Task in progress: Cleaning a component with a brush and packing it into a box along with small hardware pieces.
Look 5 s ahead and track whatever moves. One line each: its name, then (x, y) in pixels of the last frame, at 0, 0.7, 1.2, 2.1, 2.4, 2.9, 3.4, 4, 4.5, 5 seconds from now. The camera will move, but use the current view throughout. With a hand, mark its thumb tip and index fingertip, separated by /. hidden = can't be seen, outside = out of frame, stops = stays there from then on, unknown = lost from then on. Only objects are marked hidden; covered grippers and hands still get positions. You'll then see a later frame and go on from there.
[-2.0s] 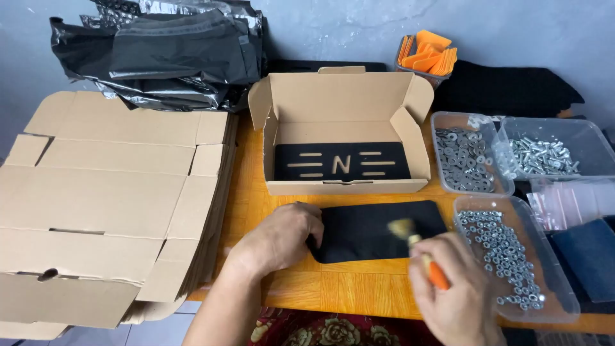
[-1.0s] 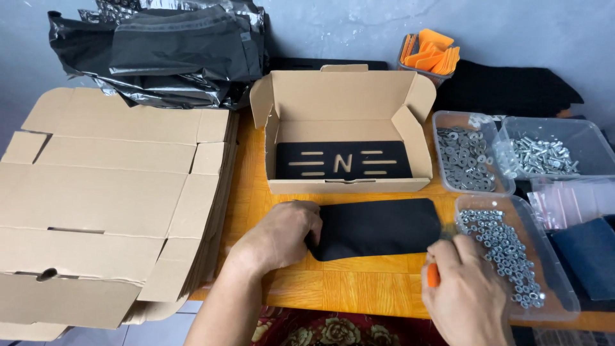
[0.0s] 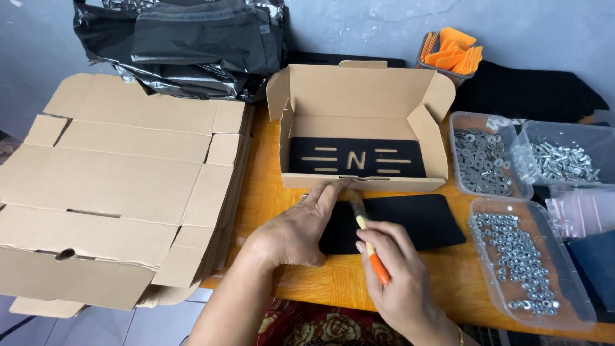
paintbrush with orange-tipped handle: (366, 235) (389, 250) (450, 245) (429, 264) (461, 260) (428, 274) (450, 250) (397, 249) (459, 261) (505, 274)
black felt pad: (392, 221) (392, 218) (379, 228) (374, 224) (377, 223) (378, 237) (370, 226) (376, 223) (376, 225) (373, 231)
left hand: (314, 258)/(350, 185) (322, 248)/(347, 223) (295, 231)/(317, 234) (290, 230)/(312, 230) (298, 230)/(316, 225) (320, 234)/(331, 213) (311, 222)/(318, 201) (315, 215)/(316, 206) (306, 213)/(324, 198) (301, 214)/(318, 200)
right hand: (363, 248)/(359, 231) (389, 260)/(389, 253) (441, 263)/(443, 247) (422, 284)/(418, 268) (452, 266)/(452, 255) (415, 286)/(419, 274) (436, 253)/(447, 251) (386, 266)/(390, 251) (457, 270)/(460, 267) (491, 280)/(495, 272)

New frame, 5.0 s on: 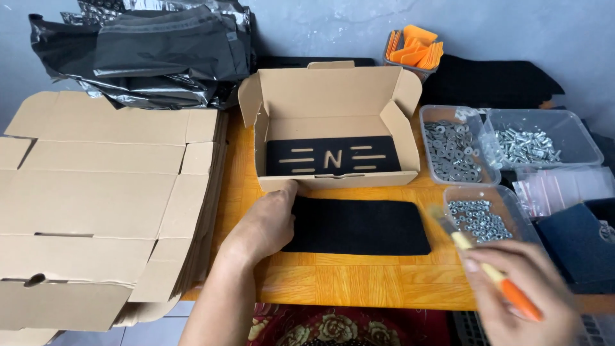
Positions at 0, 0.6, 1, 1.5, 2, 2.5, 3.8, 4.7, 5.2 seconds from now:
paintbrush with orange-tipped handle: (476, 256) (521, 254) (498, 213) stops
black felt pad: (354, 227) (356, 226) (362, 241) (369, 214) (348, 116) (343, 143) (350, 181) (347, 185) (347, 185)
open cardboard box: (332, 129) (332, 129) (332, 129) (332, 129) (332, 129) (332, 129) (341, 144) (342, 150) (343, 152)
left hand: (282, 216)/(298, 200) (287, 219)/(296, 202) (298, 217)/(310, 208) (301, 204)/(297, 204) (266, 125)/(254, 105) (276, 143)/(277, 115) (283, 184)/(295, 175) (288, 195)/(291, 159) (288, 171)/(289, 174)
right hand: (465, 263)/(468, 254) (523, 288)/(526, 265) (441, 262)/(444, 236) (451, 237)/(449, 221) (425, 119)/(426, 101) (393, 133)/(389, 115) (404, 179)/(390, 154) (404, 191)/(385, 167) (395, 193)/(384, 169)

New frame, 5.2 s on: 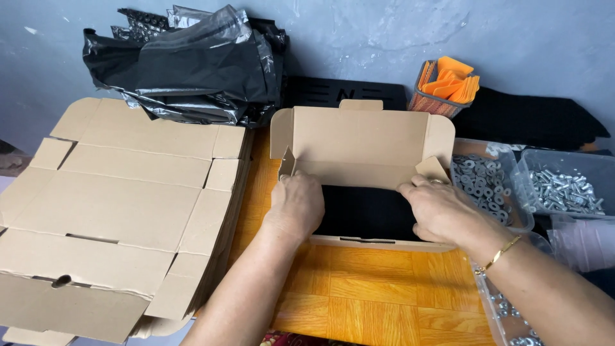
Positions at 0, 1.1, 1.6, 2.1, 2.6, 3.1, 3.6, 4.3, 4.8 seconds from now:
paintbrush with orange-tipped handle: hidden hidden hidden hidden (524, 265) (524, 265) (524, 265) (524, 265) (573, 308)
black felt pad: (363, 212) (367, 226) (363, 230) (366, 232) stops
open cardboard box: (362, 181) (363, 193) (360, 198) stops
left hand: (305, 193)/(306, 195) (330, 215)/(329, 201) (330, 222)/(326, 208) (337, 234)/(335, 210) (329, 234)/(361, 208) (328, 235)/(360, 211) (337, 238)/(354, 224) (342, 242)/(346, 227) (345, 248)/(350, 221)
right hand: (413, 225)/(403, 199) (417, 240)/(403, 207) (406, 257)/(402, 217) (416, 248)/(410, 224) (395, 245)/(388, 209) (391, 263)/(403, 230) (396, 246)/(396, 246) (506, 262)/(513, 276) (590, 325)/(590, 321)

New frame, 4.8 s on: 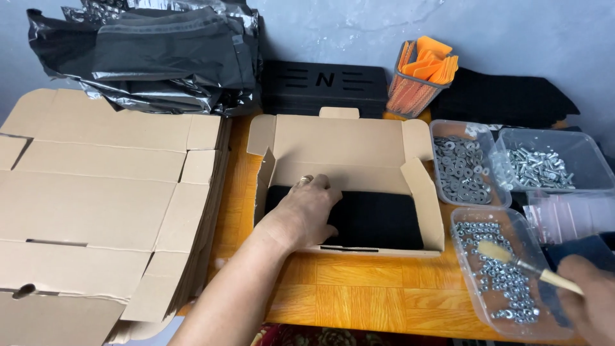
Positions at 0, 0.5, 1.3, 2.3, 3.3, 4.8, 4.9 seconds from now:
paintbrush with orange-tipped handle: (548, 276) (377, 197) (409, 214) (382, 203) (381, 222) (449, 219) (429, 195)
black felt pad: (351, 219) (348, 222) (348, 218) (348, 216) (336, 212) (347, 217) (348, 217)
left hand: (331, 233)/(335, 206) (330, 236)/(339, 202) (330, 233)/(337, 208) (325, 225)/(322, 187) (282, 202)/(296, 195) (303, 208)/(319, 203) (302, 214)/(318, 204)
right hand: (563, 291)/(562, 287) (414, 202)/(371, 190) (454, 216)/(436, 233) (423, 206)/(407, 222) (408, 217)/(385, 230) (501, 216)/(483, 236) (472, 198)/(435, 204)

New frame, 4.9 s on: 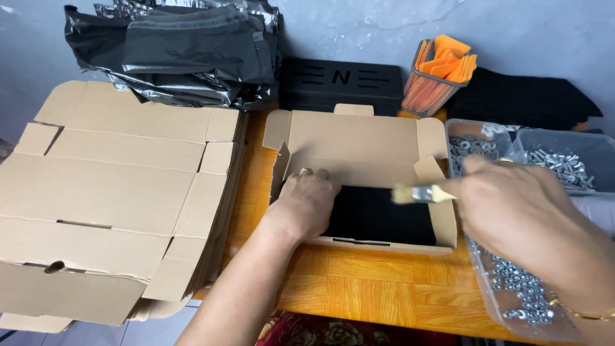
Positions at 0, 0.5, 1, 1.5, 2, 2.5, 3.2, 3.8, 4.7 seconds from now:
paintbrush with orange-tipped handle: (442, 193) (437, 194) (445, 199) (457, 209) (455, 205) (553, 252) (508, 249) (528, 273) (528, 273)
left hand: (315, 208)/(331, 200) (318, 213)/(330, 204) (318, 216)/(329, 203) (318, 216)/(331, 203) (318, 215)/(330, 203) (357, 183)/(347, 180) (359, 164)/(352, 172) (361, 166)/(358, 167) (368, 171)/(362, 170)
right hand: (486, 196)/(449, 202) (482, 199)/(448, 206) (488, 204)/(469, 220) (505, 215)/(491, 232) (501, 221)/(475, 230) (563, 281)/(567, 239) (514, 272)/(506, 238) (573, 189)/(571, 193) (536, 163)/(540, 162)

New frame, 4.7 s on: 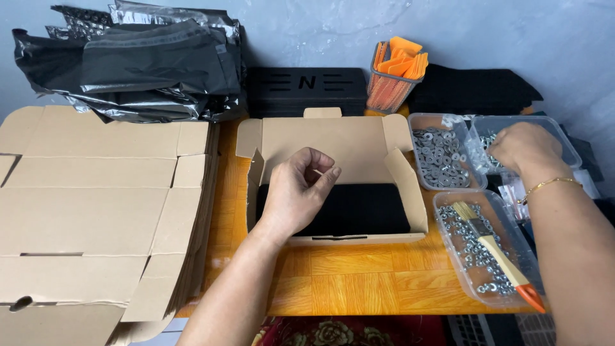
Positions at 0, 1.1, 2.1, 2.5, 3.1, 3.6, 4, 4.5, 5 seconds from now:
small silver bolt: hidden (349, 183) (338, 173) (341, 173) (351, 179) (357, 185) stops
small metal washer: hidden hidden hidden hidden (390, 185) (368, 185) (361, 183) stops
left hand: (337, 170)/(331, 170) (348, 180)/(345, 177) (337, 181)/(333, 171) (337, 179)/(335, 170) (344, 187)/(343, 176) (349, 192)/(347, 181) (349, 190)/(348, 183) (352, 192)/(350, 185) (360, 197)/(353, 192)
right hand: (490, 149)/(494, 148) (353, 189)/(347, 187) (432, 166)/(431, 159) (438, 154)/(437, 157) (393, 191)/(394, 187) (367, 194)/(373, 188) (362, 194)/(364, 186) (364, 196)/(369, 189) (363, 198)/(365, 190)

